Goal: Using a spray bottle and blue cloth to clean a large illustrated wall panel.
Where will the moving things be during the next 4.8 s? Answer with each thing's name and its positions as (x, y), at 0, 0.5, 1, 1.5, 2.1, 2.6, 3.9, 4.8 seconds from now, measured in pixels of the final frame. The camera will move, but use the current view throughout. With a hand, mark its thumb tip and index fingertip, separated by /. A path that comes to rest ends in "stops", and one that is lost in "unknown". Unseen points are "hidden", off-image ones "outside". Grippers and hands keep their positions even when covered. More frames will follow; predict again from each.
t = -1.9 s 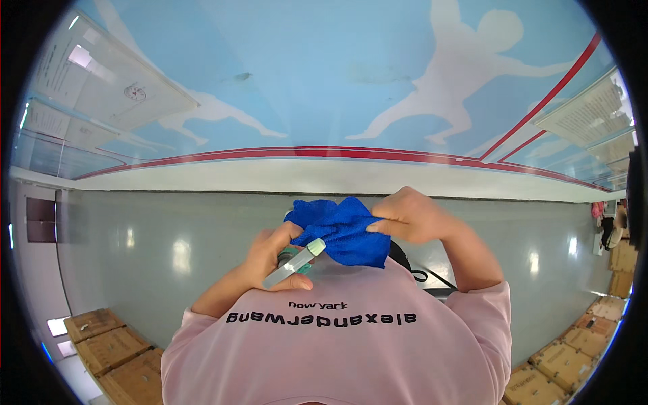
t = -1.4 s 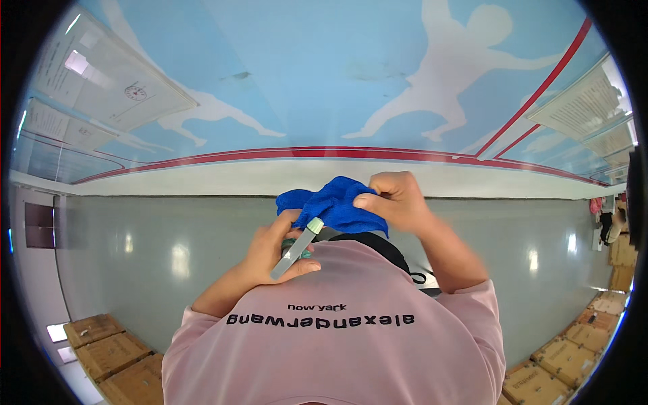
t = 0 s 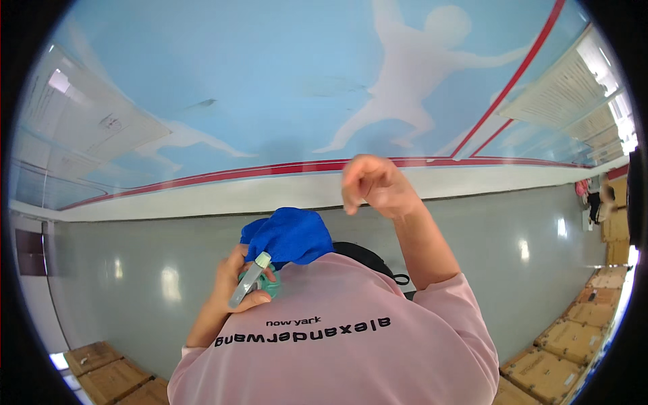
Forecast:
green spray bottle: (256, 280) (268, 284) (244, 275) (249, 275) (252, 281) (258, 273) (212, 265) (236, 250)
blue cloth: (290, 236) (299, 247) (269, 240) (275, 239) (279, 244) (285, 236) (245, 237) (271, 222)
left hand: (273, 302)/(258, 256) (284, 308)/(268, 264) (261, 294)/(247, 257) (266, 294)/(250, 257) (271, 300)/(254, 262) (277, 296)/(259, 256) (221, 288)/(218, 247) (244, 272)/(244, 231)
right hand: (372, 199)/(348, 186) (314, 252)/(324, 243) (381, 169)/(383, 156) (334, 77)/(425, 29) (340, 96)/(397, 37) (336, 96)/(390, 37) (342, 91)/(399, 39) (345, 92)/(391, 44)

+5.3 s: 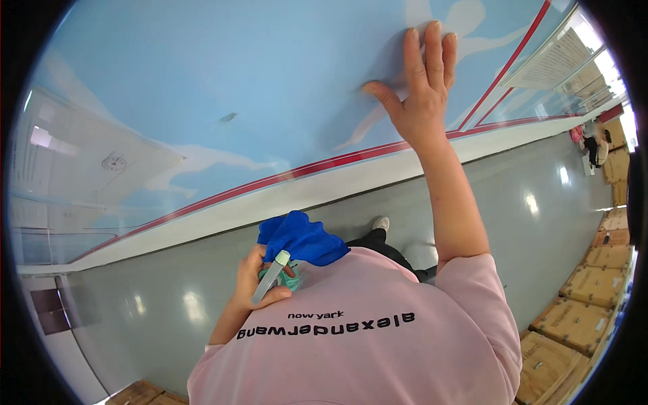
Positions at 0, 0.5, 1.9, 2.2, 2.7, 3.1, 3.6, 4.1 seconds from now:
green spray bottle: (275, 276) (265, 291) (278, 280) (275, 284) (273, 286) (278, 286) (272, 287) (270, 275)
blue cloth: (301, 239) (289, 255) (304, 242) (303, 248) (299, 248) (305, 248) (298, 249) (299, 240)
left hand: (292, 296)/(275, 257) (275, 311)/(261, 272) (294, 301)/(278, 262) (292, 305)/(276, 267) (289, 305)/(273, 266) (295, 305)/(278, 266) (287, 307)/(271, 265) (284, 297)/(274, 254)
right hand: (363, 85)/(398, 35) (354, 67)/(430, 13) (362, 77)/(426, 18) (377, 80)/(423, 19) (362, 77)/(419, 17) (372, 79)/(419, 17) (378, 80)/(396, 106) (373, 75)/(378, 104)

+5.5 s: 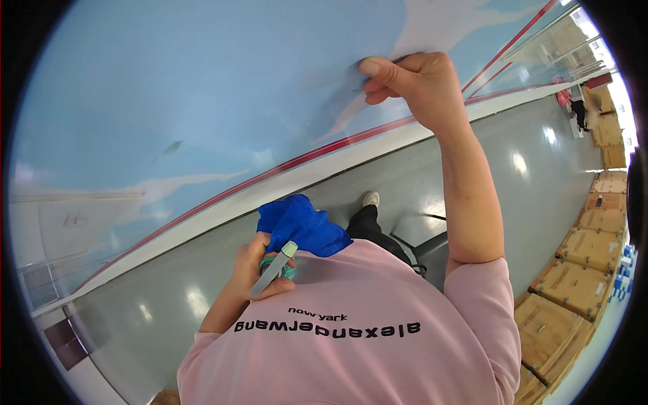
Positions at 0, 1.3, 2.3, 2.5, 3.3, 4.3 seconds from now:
green spray bottle: (275, 267) (281, 276) (276, 279) (279, 279) (283, 278) (277, 290)
blue cloth: (303, 226) (306, 233) (297, 233) (300, 233) (307, 235) (300, 246)
left hand: (294, 286)/(279, 248) (303, 296)/(283, 255) (296, 297)/(272, 258) (298, 298)/(274, 258) (303, 298)/(282, 257) (296, 308)/(275, 267)
right hand: (357, 66)/(376, 88) (360, 67)/(374, 78) (341, 60)/(393, 76) (346, 61)/(387, 72) (359, 66)/(413, 38) (397, 54)/(416, 41)

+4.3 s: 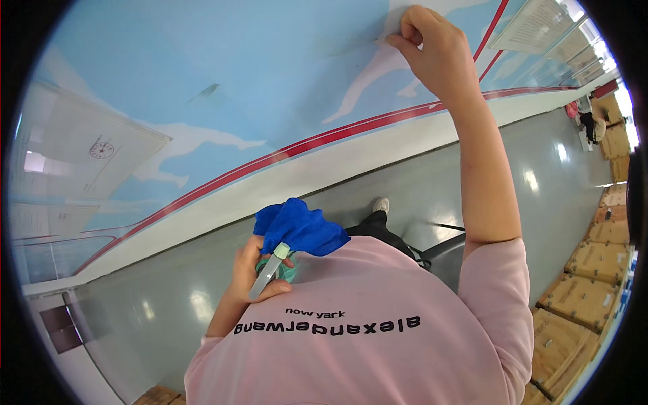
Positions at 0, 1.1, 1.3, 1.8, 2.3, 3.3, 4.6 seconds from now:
green spray bottle: (273, 269) (273, 257) (272, 256) (273, 257) (272, 255) (271, 258) (273, 208)
blue cloth: (300, 227) (301, 215) (302, 216) (301, 218) (301, 215) (301, 218) (422, 9)
left hand: (291, 289)/(274, 248) (290, 278)/(274, 236) (288, 276)/(273, 236) (291, 279)/(274, 237) (289, 277)/(273, 237) (288, 284)/(273, 239) (287, 216)/(282, 172)
right hand: (391, 46)/(407, 34) (365, 38)/(334, 79) (365, 42)/(331, 80) (367, 39)/(330, 73) (354, 43)/(331, 77) (355, 43)/(331, 82) (385, 5)/outside

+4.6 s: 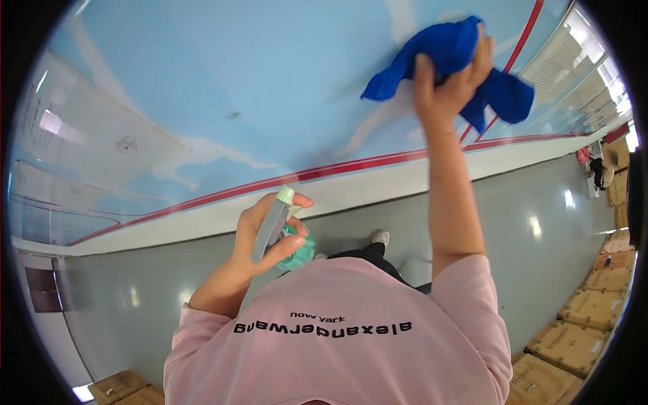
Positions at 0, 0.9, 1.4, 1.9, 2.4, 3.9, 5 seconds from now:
green spray bottle: (287, 233) (301, 223) (319, 193) (256, 264) (253, 276) (271, 266) (274, 261)
blue cloth: (448, 63) (405, 113) (385, 165) (420, 81) (370, 152) (408, 114) (328, 166)
left hand: (299, 243)/(299, 201) (308, 235)/(310, 191) (337, 175)/(331, 149) (265, 265)/(258, 228) (265, 285)/(260, 245) (286, 283)/(284, 239) (291, 282)/(288, 234)
right hand: (414, 54)/(448, 33) (361, 116)/(359, 110) (394, 169)/(392, 151) (415, 77)/(432, 59) (346, 162)/(342, 158) (409, 111)/(412, 96) (337, 161)/(330, 154)

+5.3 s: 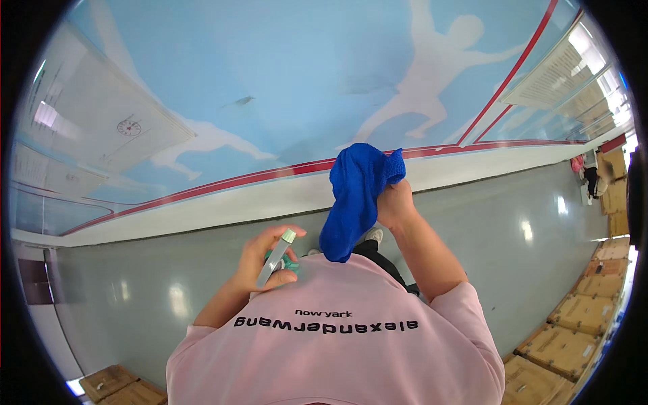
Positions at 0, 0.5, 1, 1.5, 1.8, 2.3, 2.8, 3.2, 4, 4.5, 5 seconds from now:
green spray bottle: (278, 259) (301, 264) (300, 255) (296, 257) (287, 261) (290, 250) (326, 242) (324, 190) (293, 224) (257, 262) (264, 253)
blue cloth: (357, 194) (327, 228) (334, 219) (324, 215) (318, 222) (349, 228) (352, 210) (363, 165) (314, 186) (273, 223) (289, 223)
left hand: (296, 282)/(295, 230) (315, 292)/(305, 217) (318, 279)/(309, 208) (295, 263)/(295, 215) (282, 261)/(281, 228) (293, 258)/(295, 202) (344, 271)/(353, 222) (343, 178)/(344, 148) (311, 250)/(309, 200) (270, 285)/(269, 244) (269, 274)/(275, 226)
right hand: (388, 156)/(357, 155) (313, 213)/(323, 218) (342, 195)/(330, 205) (318, 215)/(316, 216) (323, 232)/(312, 231) (340, 210)/(337, 219) (358, 223)/(366, 221) (393, 176)/(390, 173) (379, 131)/(386, 137) (375, 96)/(392, 116) (346, 150)/(361, 134)

